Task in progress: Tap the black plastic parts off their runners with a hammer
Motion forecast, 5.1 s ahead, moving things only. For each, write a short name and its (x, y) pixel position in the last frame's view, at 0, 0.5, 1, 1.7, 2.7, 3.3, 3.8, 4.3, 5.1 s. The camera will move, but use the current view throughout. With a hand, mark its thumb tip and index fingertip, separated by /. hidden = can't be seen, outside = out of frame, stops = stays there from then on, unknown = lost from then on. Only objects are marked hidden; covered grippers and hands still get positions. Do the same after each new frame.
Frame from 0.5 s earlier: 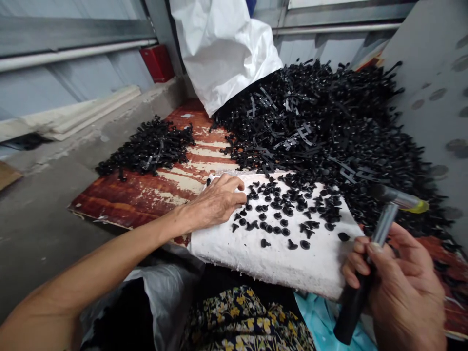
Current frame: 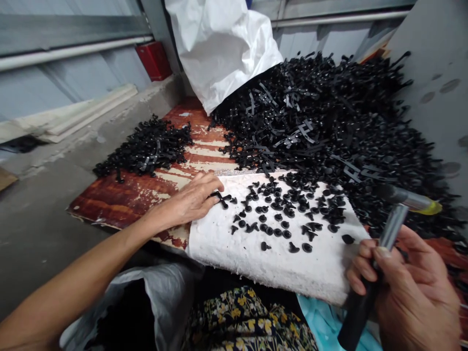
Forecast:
small hammer with yellow and black tips: (380, 259) (379, 260) (381, 261) (297, 285) (297, 292) (298, 290) (280, 284) (277, 284) (255, 268)
black plastic lattice piece: (220, 198) (221, 200) (208, 239) (254, 274) (265, 304) (267, 302) (256, 290) (251, 298) (211, 272)
left hand: (216, 196)/(223, 196) (217, 203)/(214, 202) (230, 230)/(218, 225) (258, 281)/(251, 261) (227, 217)/(227, 224) (227, 200)/(227, 202) (259, 286)/(252, 294) (259, 290)/(248, 300) (233, 258)/(218, 271)
right hand: (363, 245)/(391, 224) (363, 246)/(391, 225) (364, 248)/(393, 228) (280, 279)/(273, 279) (278, 278)/(275, 276) (280, 279)/(277, 277) (263, 268)/(260, 260) (259, 272)/(259, 269) (241, 255)/(240, 249)

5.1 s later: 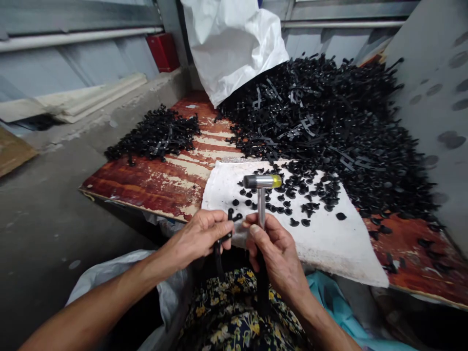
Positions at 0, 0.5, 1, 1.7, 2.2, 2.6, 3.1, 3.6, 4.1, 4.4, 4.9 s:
small hammer with yellow and black tips: (262, 234) (285, 250) (283, 251) (282, 252) (280, 252) (281, 249) (271, 210) (266, 212) (283, 213) stops
black plastic lattice piece: (223, 237) (217, 218) (218, 218) (218, 218) (218, 218) (219, 217) (222, 220) (221, 219) (221, 221) (221, 227) (246, 220)
left hand: (243, 224)/(228, 238) (238, 203)/(225, 214) (236, 203)/(226, 214) (231, 203)/(227, 215) (231, 204)/(226, 215) (231, 204)/(226, 215) (234, 205)/(228, 216) (233, 208)/(228, 217) (231, 211)/(226, 219) (238, 217)/(230, 226) (239, 210)/(233, 198)
right hand: (250, 223)/(247, 221) (273, 237)/(270, 235) (272, 241)/(268, 238) (272, 241)/(267, 239) (272, 241)/(264, 238) (276, 247)/(268, 225) (284, 233)/(261, 196) (284, 232)/(254, 201) (290, 235)/(268, 196) (277, 220)/(265, 196) (265, 212)/(269, 218)

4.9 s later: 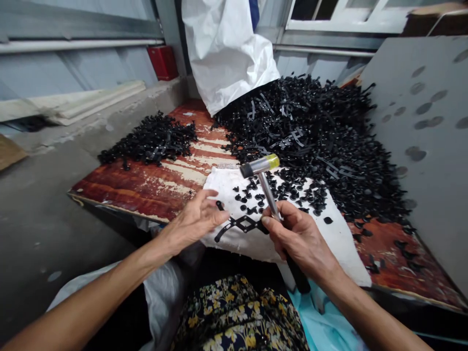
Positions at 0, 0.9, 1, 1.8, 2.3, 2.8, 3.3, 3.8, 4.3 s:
small hammer with yellow and black tips: (277, 218) (307, 240) (307, 242) (306, 244) (298, 243) (279, 221) (283, 219) (307, 222) (305, 234)
black plastic lattice piece: (242, 223) (226, 206) (227, 206) (228, 206) (228, 206) (228, 205) (228, 204) (224, 204) (229, 212)
left hand: (235, 214)/(229, 203) (237, 202)/(229, 202) stops
right hand: (260, 216)/(263, 221) (295, 233)/(292, 236) (296, 235)/(293, 238) (295, 236)/(292, 239) (291, 242)/(283, 230) (292, 239)/(273, 206) (301, 242)/(287, 204) (305, 233)/(300, 197) (303, 235)/(297, 214)

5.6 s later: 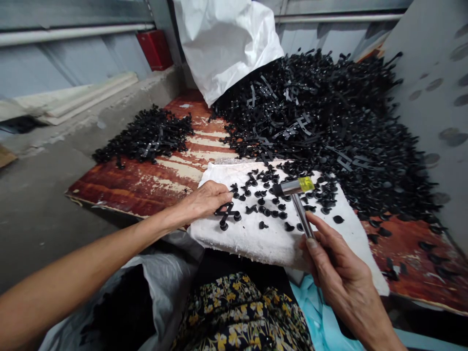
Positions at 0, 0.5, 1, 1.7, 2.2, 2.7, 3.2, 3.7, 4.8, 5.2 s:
small hammer with yellow and black tips: (310, 238) (304, 235) (278, 207) (266, 207) (271, 220) (269, 225) (275, 224) (304, 234) (303, 243) (282, 219)
black plastic lattice piece: (224, 211) (222, 212) (221, 212) (223, 212) (241, 231) (242, 217) (220, 212) (230, 217) stops
left hand: (236, 197)/(224, 208) (230, 197)/(218, 205) (229, 198)/(219, 206) (230, 200)/(220, 209) (245, 219)/(236, 227) (241, 210)/(233, 225) (222, 205)/(214, 216) (233, 209)/(222, 220) (235, 210)/(221, 218) (238, 210)/(222, 218)
right hand: (308, 241)/(302, 213) (304, 242)/(293, 214) (286, 223)/(264, 189) (287, 227)/(258, 193) (257, 214)/(255, 211) (257, 221)/(257, 228) (279, 235)/(261, 206) (300, 230)/(294, 212) (302, 242)/(291, 218) (292, 237)/(270, 204)

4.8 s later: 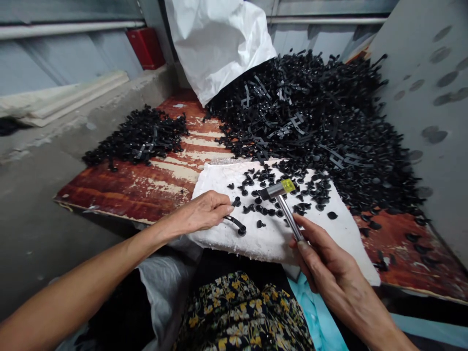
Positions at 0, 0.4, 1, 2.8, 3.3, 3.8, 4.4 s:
small hammer with yellow and black tips: (300, 240) (279, 217) (283, 214) hidden (296, 219) (274, 239) (271, 225)
black plastic lattice piece: hidden hidden hidden (246, 143) (257, 215) (248, 225) (251, 239)
left hand: (233, 210)/(219, 219) (235, 210)/(219, 219) (233, 210)/(218, 216) (242, 136)/(240, 142) (273, 187)/(260, 197) (254, 196)/(243, 208) (241, 229)/(239, 242)
right hand: (299, 239)/(288, 215) (289, 235)/(266, 202) (290, 233)/(269, 198) unknown

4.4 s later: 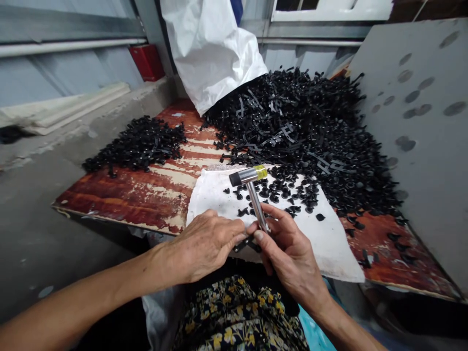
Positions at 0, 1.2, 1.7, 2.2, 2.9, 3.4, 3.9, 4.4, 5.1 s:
small hammer with yellow and black tips: (264, 226) (291, 235) (291, 234) (291, 236) (292, 236) (292, 236) (291, 235) (292, 236) (274, 227)
black plastic lattice piece: (246, 240) (217, 188) (220, 189) (218, 191) (217, 195) (212, 194) stops
left hand: (237, 232)/(235, 244) (218, 180)/(213, 190) (217, 180)/(213, 188) (217, 184)/(213, 194) (215, 189)/(211, 195) (210, 187)/(205, 197) stops
right hand: (255, 229)/(257, 208) (288, 227)/(289, 214) (289, 228)/(289, 214) (288, 228)/(290, 214) (288, 230)/(290, 216) (288, 230)/(290, 216) (287, 229)/(291, 215) (288, 230)/(291, 216) (273, 228)/(266, 208)

